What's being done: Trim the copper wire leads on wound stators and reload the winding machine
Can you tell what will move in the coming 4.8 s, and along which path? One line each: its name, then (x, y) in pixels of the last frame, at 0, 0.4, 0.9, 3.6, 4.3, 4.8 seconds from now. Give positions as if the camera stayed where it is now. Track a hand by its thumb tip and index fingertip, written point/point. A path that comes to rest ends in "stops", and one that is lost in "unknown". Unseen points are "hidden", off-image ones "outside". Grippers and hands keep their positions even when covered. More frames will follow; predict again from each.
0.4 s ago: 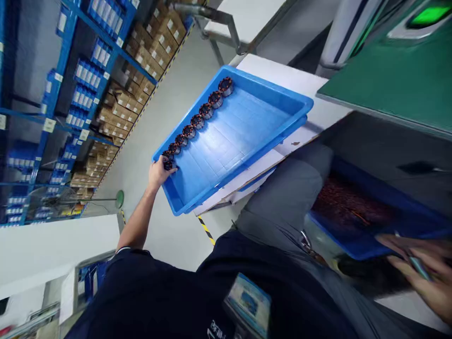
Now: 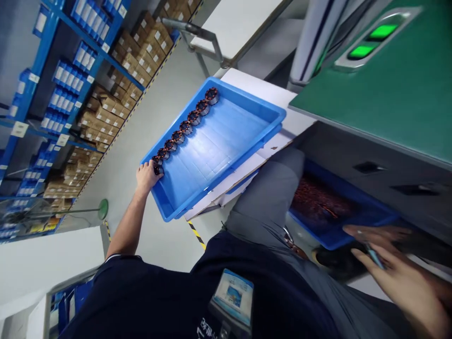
copper-wound stator: hidden outside outside (324, 219) (318, 184) (362, 234)
blue-handled wire cutters: (372, 252) (373, 257) (411, 286) (441, 318) (358, 207) outside
left hand: (162, 173)/(155, 164) (197, 156)/(186, 139) outside outside/(397, 257) (350, 195)/(345, 187) (424, 336)/outside
right hand: (353, 250)/(359, 250) (360, 256)/(355, 246) (390, 279)/(379, 262) (411, 301)/(387, 277) (362, 192)/(341, 203) outside/(445, 275)

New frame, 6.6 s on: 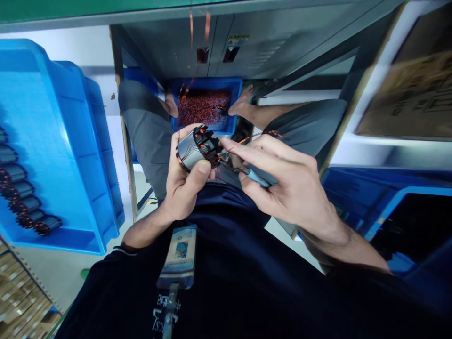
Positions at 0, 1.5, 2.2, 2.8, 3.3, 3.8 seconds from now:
copper-wound stator: (197, 150) (208, 155) (204, 146) (192, 144) hidden hidden
blue-handled wire cutters: (249, 171) (248, 164) (231, 147) (228, 153) (232, 163) (215, 138)
left hand: (202, 163)/(204, 132) (206, 156)/(210, 135) (200, 130)/(201, 129) (185, 137)/(188, 129) unknown
right hand: (243, 173)/(215, 139) (243, 161)/(215, 139) (223, 146)/(205, 130) (220, 156)/(203, 120) (223, 162)/(205, 124) (206, 142)/(194, 124)

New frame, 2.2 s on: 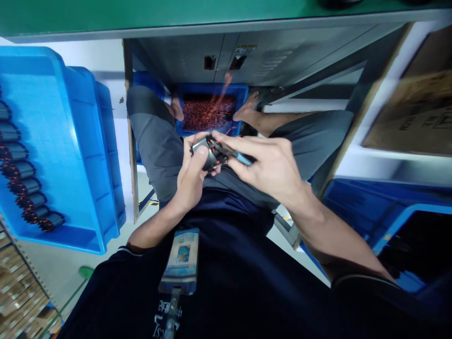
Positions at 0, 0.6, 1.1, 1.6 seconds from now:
copper-wound stator: (208, 153) (196, 151) hidden hidden
blue-handled wire cutters: (234, 154) (231, 161) (235, 172) (219, 145)
left hand: (204, 138)/(206, 136) (190, 144)/(193, 136) unknown
right hand: (226, 153)/(209, 137) (223, 163)/(207, 127) (226, 169)/(210, 132) (210, 148)/(199, 130)

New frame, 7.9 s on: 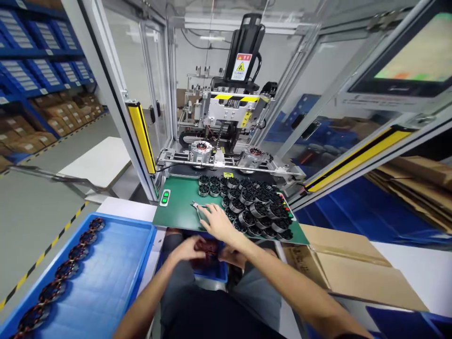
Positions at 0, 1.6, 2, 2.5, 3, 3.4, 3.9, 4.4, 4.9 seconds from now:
copper-wound stator: (202, 147) (198, 155) (178, 212) (178, 201) stops
copper-wound stator: (256, 153) (261, 147) (213, 161) (182, 189) stops
unwound stator core: (215, 190) (215, 190) (215, 190) (216, 188) (217, 185) (241, 202) (263, 216) (256, 191) (268, 142)
unwound stator core: (204, 190) (204, 190) (204, 190) (204, 190) (202, 189) (214, 216) (236, 235) (231, 216) (202, 217)
left hand: (211, 257)/(211, 249) (202, 169)/(189, 169) (183, 220)/(175, 220) (186, 205)/(183, 196) (205, 195)/(202, 193) (218, 220)/(211, 220) (248, 245)/(232, 242) (235, 221)/(229, 222) (207, 211)/(197, 204)
right hand: (203, 218)/(199, 205) (253, 150)/(260, 144) (217, 170)/(216, 171) (202, 189)/(200, 185) (216, 193)/(217, 190) (245, 202)/(247, 202) (256, 211)/(241, 207) (259, 196)/(243, 182) (261, 151)/(263, 140)

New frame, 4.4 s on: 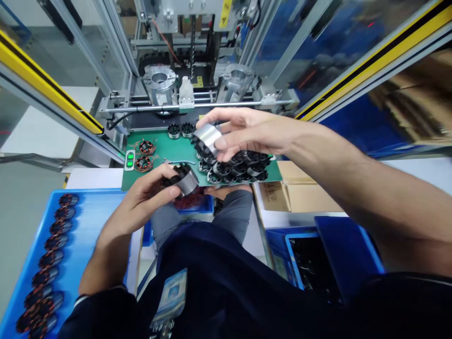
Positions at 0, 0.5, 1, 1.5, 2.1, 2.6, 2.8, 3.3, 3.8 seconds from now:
unwound stator core: (208, 142) (251, 54) (243, 68) (240, 73) stops
unwound stator core: (184, 179) (165, 178) (169, 158) (167, 157) (161, 169) (155, 124) (157, 67) (158, 73) (157, 76)
left hand: (180, 190)/(176, 189) (163, 174)/(159, 165) (162, 157)/(166, 153) (158, 157)/(167, 152) (143, 166)/(169, 163) (133, 167)/(129, 166) (125, 167)/(122, 169) (130, 170)/(128, 172) (131, 170)/(131, 172)
right hand: (212, 148)/(197, 129) (241, 72)/(246, 50) (243, 78)/(238, 65) (233, 88)/(237, 78) (184, 120)/(172, 114) (159, 136)/(153, 123) (155, 83)/(153, 59) (159, 89)/(158, 74) (152, 94)/(156, 71)

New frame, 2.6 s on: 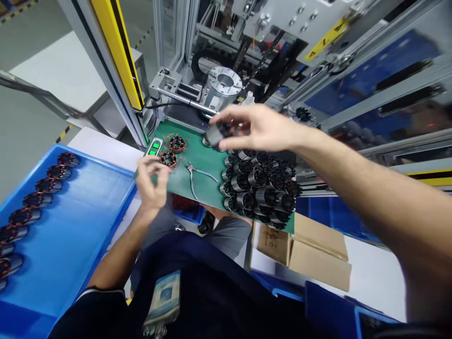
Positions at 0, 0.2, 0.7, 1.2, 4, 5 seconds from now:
copper-wound stator: (168, 160) (168, 160) (168, 160) (168, 160) hidden (219, 303)
unwound stator core: (219, 134) (237, 64) (227, 69) (224, 72) (239, 70) hidden
left hand: (164, 165)/(157, 159) (147, 155)/(142, 155) (150, 159)/(147, 159) (151, 159)/(150, 161) unknown
right hand: (217, 149)/(209, 127) (225, 81)/(235, 53) (219, 87)/(224, 70) (210, 89)/(224, 65) (296, 214)/(292, 198) (251, 337)/(242, 322)

